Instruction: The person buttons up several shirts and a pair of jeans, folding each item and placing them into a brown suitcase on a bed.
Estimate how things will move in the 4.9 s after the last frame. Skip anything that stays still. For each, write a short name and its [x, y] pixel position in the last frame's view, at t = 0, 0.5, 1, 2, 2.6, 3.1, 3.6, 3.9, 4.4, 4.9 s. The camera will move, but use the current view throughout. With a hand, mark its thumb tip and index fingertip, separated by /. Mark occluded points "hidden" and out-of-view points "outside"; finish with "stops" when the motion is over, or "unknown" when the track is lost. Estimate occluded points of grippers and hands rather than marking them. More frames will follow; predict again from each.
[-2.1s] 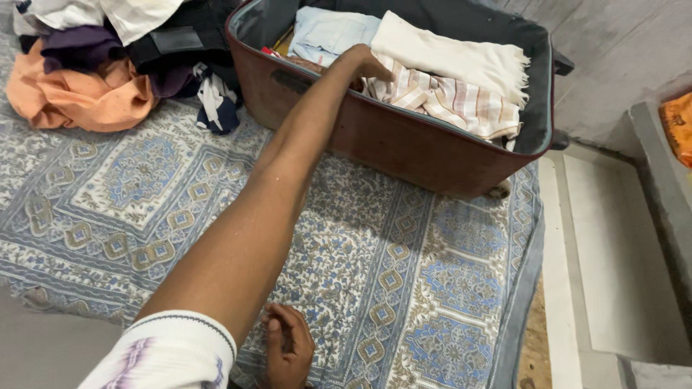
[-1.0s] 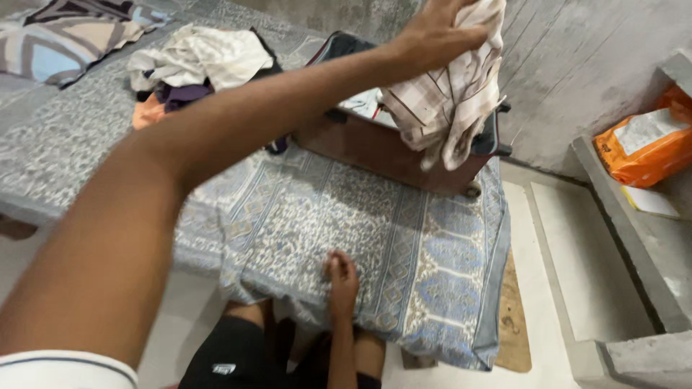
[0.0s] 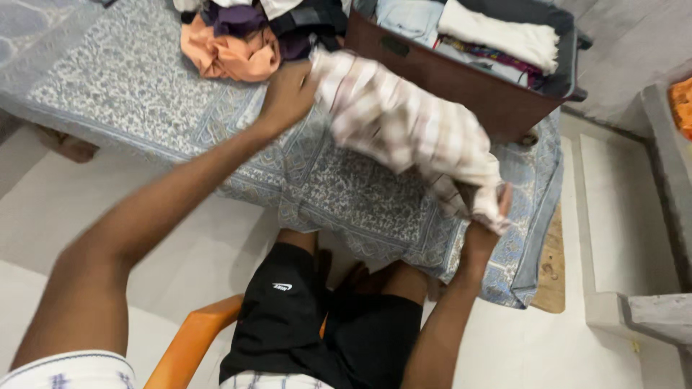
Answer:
brown and white plaid shirt: [409, 128] [363, 167] [348, 160] [347, 157] [344, 159] [346, 159] [348, 160] [352, 161] stops
left hand: [318, 73]/[311, 77] [269, 194]/[265, 183] [313, 210]/[313, 183] [321, 202]/[318, 200] [319, 204]/[321, 201] [321, 205]/[323, 201] stops
right hand: [484, 197]/[503, 182] [442, 250]/[460, 240] [336, 209]/[344, 184] [329, 208]/[337, 198] [331, 207]/[333, 201] stops

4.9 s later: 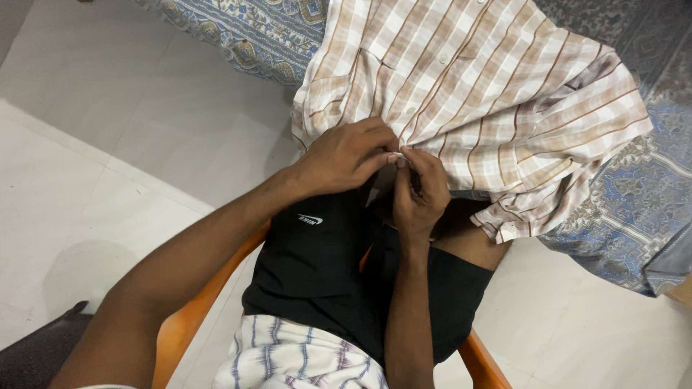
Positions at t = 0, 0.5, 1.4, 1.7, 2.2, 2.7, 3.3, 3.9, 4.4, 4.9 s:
brown and white plaid shirt: [463, 92] [466, 96] [467, 95] [459, 97] [465, 93] [452, 93] [455, 91] [447, 96] stops
left hand: [395, 161]/[390, 151] [395, 157]/[392, 151] [385, 149]/[390, 129] [374, 137]/[381, 115] [396, 139]/[394, 132] [391, 154]/[391, 148] [403, 164]/[398, 152] [398, 152]/[392, 144] [396, 151]/[389, 147] [397, 151]/[394, 152]
right hand: [401, 160]/[406, 148] [394, 162]/[404, 152] [404, 166]/[417, 161] [393, 159]/[410, 144] [399, 156]/[412, 142] [394, 165]/[420, 144] [411, 160]/[417, 153] [400, 158]/[405, 151] stops

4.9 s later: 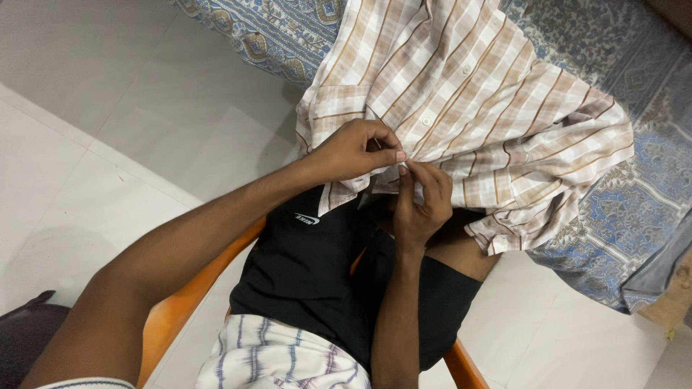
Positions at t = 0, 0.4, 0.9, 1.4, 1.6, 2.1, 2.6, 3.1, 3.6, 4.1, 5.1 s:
brown and white plaid shirt: [454, 111] [454, 114] [455, 115] [456, 113] [455, 114] [449, 123] stops
left hand: [403, 158]/[399, 158] [405, 166]/[399, 162] [402, 159]/[398, 159] [377, 125]/[377, 123] [382, 142]/[391, 134] [405, 167]/[401, 145] [399, 157]/[396, 151] [396, 168]/[396, 161] [405, 170]/[396, 161] [405, 161]/[396, 155] [402, 159]/[397, 154]
right hand: [403, 168]/[411, 161] [405, 168]/[415, 165] [402, 168]/[413, 163] [418, 166]/[429, 155] [413, 162]/[430, 152] [397, 178]/[403, 173] [410, 172]/[426, 163] [421, 168]/[428, 161] [407, 165]/[417, 160] [408, 165]/[414, 163] [404, 162]/[414, 155]

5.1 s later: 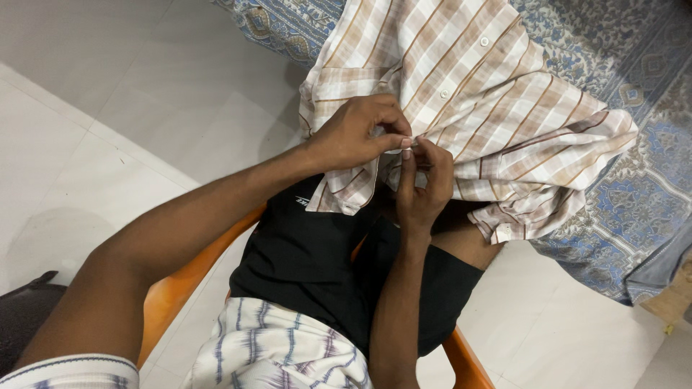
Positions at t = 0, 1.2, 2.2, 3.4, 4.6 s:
left hand: [406, 145]/[401, 140] [408, 140]/[402, 138] [409, 142]/[419, 114] [411, 148]/[403, 141] [413, 137]/[412, 138]
right hand: [408, 148]/[418, 140] [410, 148]/[416, 144] [412, 164]/[417, 159] [413, 147]/[423, 143] [411, 149]/[421, 144]

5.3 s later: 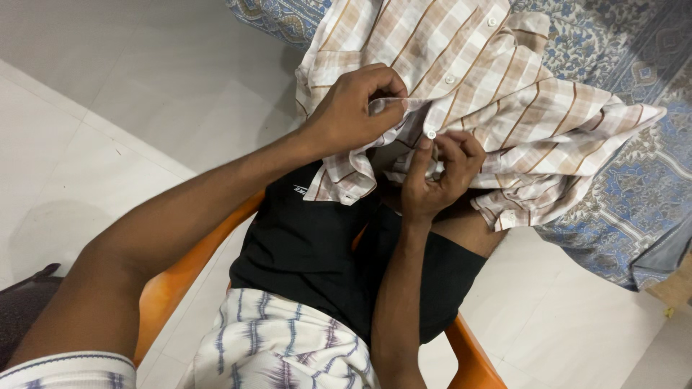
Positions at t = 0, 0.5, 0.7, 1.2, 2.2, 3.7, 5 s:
left hand: [399, 109]/[396, 106] [413, 125]/[412, 96] [415, 129]/[415, 101] [409, 119]/[404, 115] [410, 136]/[406, 125] [411, 130]/[405, 122] [423, 174]/[422, 119]
right hand: [428, 138]/[434, 138] [415, 147]/[420, 145] [407, 153]/[410, 152] [431, 150]/[436, 147] [414, 135]/[424, 133] [415, 139]/[424, 134] [415, 145]/[430, 136]

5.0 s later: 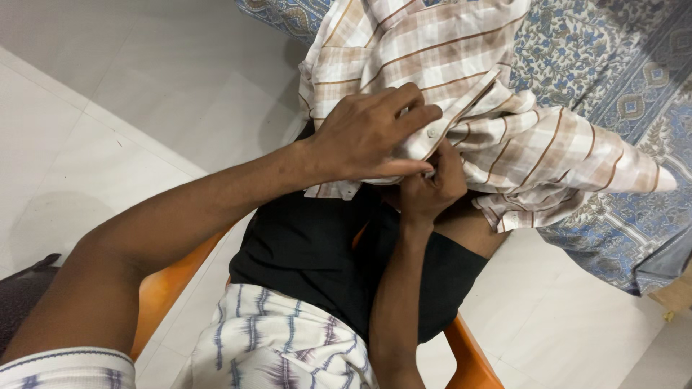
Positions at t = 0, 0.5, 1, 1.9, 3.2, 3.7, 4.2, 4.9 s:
brown and white plaid shirt: [463, 103] [462, 102] [463, 103] [458, 107] [449, 115] [452, 109] [461, 105] [505, 73]
left hand: [425, 173]/[426, 117] [421, 126]/[420, 120] [425, 132]/[418, 130] [426, 127]/[422, 125] [344, 7]/[343, 21] [417, 192]/[451, 165] [404, 65]/[407, 44] [362, 46]/[348, 12]
right hand: [417, 143]/[434, 134] [427, 134]/[434, 134] [428, 134]/[438, 126] [423, 137]/[433, 131] [497, 162]/[511, 153] [385, 154]/[419, 128] [542, 122]/[542, 99] outside

